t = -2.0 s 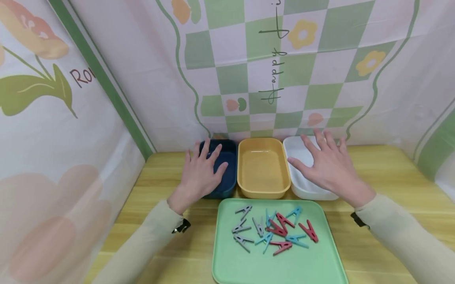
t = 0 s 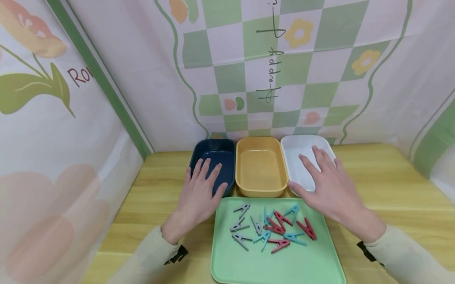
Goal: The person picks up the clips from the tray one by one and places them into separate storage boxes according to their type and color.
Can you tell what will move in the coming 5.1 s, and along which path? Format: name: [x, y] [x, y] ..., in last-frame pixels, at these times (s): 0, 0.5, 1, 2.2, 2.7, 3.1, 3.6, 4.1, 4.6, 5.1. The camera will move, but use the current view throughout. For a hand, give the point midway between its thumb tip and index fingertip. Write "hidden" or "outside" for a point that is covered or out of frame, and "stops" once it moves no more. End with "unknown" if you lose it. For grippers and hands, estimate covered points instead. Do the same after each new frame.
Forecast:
left hand: [233, 174] [229, 189] [227, 204] [222, 202] [210, 187] [198, 180] [200, 181] [201, 184] stops
right hand: [305, 170] [300, 181] [301, 197] [315, 219] [316, 221] [316, 224] [316, 224] [314, 224] [317, 221] [318, 224]

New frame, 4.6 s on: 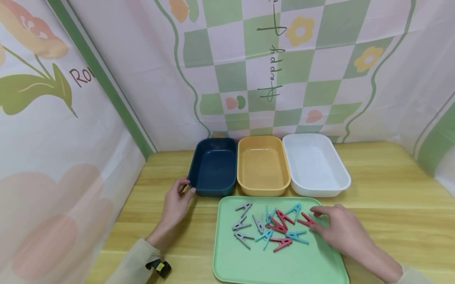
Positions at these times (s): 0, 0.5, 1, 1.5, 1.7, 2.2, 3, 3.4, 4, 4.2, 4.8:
red clothespin: [309, 222] [310, 222] [308, 221] [309, 220] [309, 221] [309, 220] [306, 211] [304, 205] [296, 189] [291, 184] [279, 173]
right hand: [319, 220] [321, 223] [320, 222] [319, 224] [319, 224] [320, 223] [317, 214] [316, 208] [307, 191] [304, 187] [292, 176]

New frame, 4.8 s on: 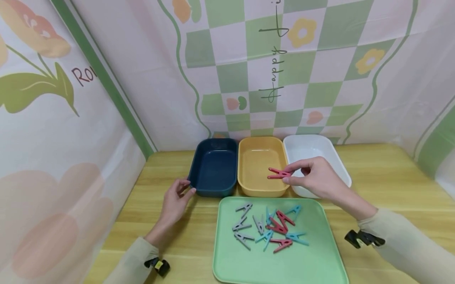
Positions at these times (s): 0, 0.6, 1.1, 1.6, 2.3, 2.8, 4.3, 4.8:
red clothespin: [280, 174] [269, 164] [257, 160] [240, 157] [226, 157] [218, 155] [208, 160] [204, 163]
right hand: [293, 177] [280, 167] [268, 163] [252, 160] [237, 159] [230, 157] [218, 160] [216, 163]

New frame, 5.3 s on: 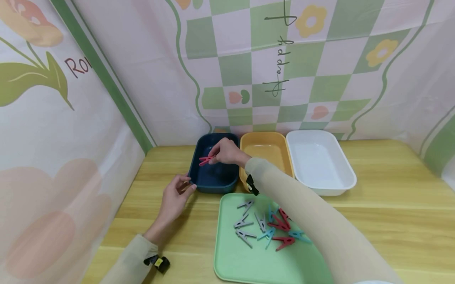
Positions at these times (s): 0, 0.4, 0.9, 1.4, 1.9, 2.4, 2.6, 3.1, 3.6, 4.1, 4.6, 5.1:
red clothespin: [208, 160] [208, 161] [211, 170] stops
right hand: [219, 160] [219, 160] [218, 158] [221, 165] [234, 183] [263, 195] [274, 199] [289, 209] [298, 208] [307, 214] [310, 221] [314, 225]

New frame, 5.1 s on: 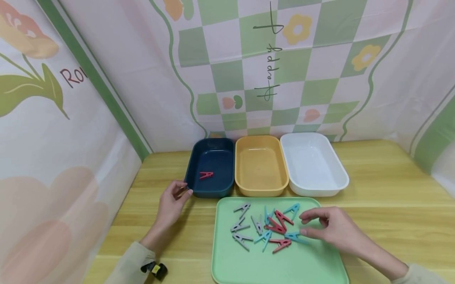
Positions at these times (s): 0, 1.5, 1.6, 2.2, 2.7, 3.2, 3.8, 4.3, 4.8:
light blue clothespin: [294, 236] [294, 232] [294, 232] [294, 232] [295, 232] [294, 226] [293, 222] [290, 215] [286, 206]
right hand: [308, 225] [308, 233] [309, 231] [310, 233] [311, 232] [311, 226] [310, 221] [307, 214] [304, 206]

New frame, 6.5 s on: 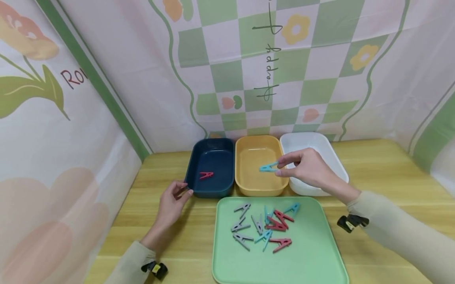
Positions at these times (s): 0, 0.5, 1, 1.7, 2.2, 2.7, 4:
light blue clothespin: [269, 168] [262, 159] [255, 153] [252, 155] [248, 160] [247, 161] [263, 174]
right hand: [285, 168] [277, 159] [271, 153] [267, 155] [263, 160] [261, 161] [268, 164]

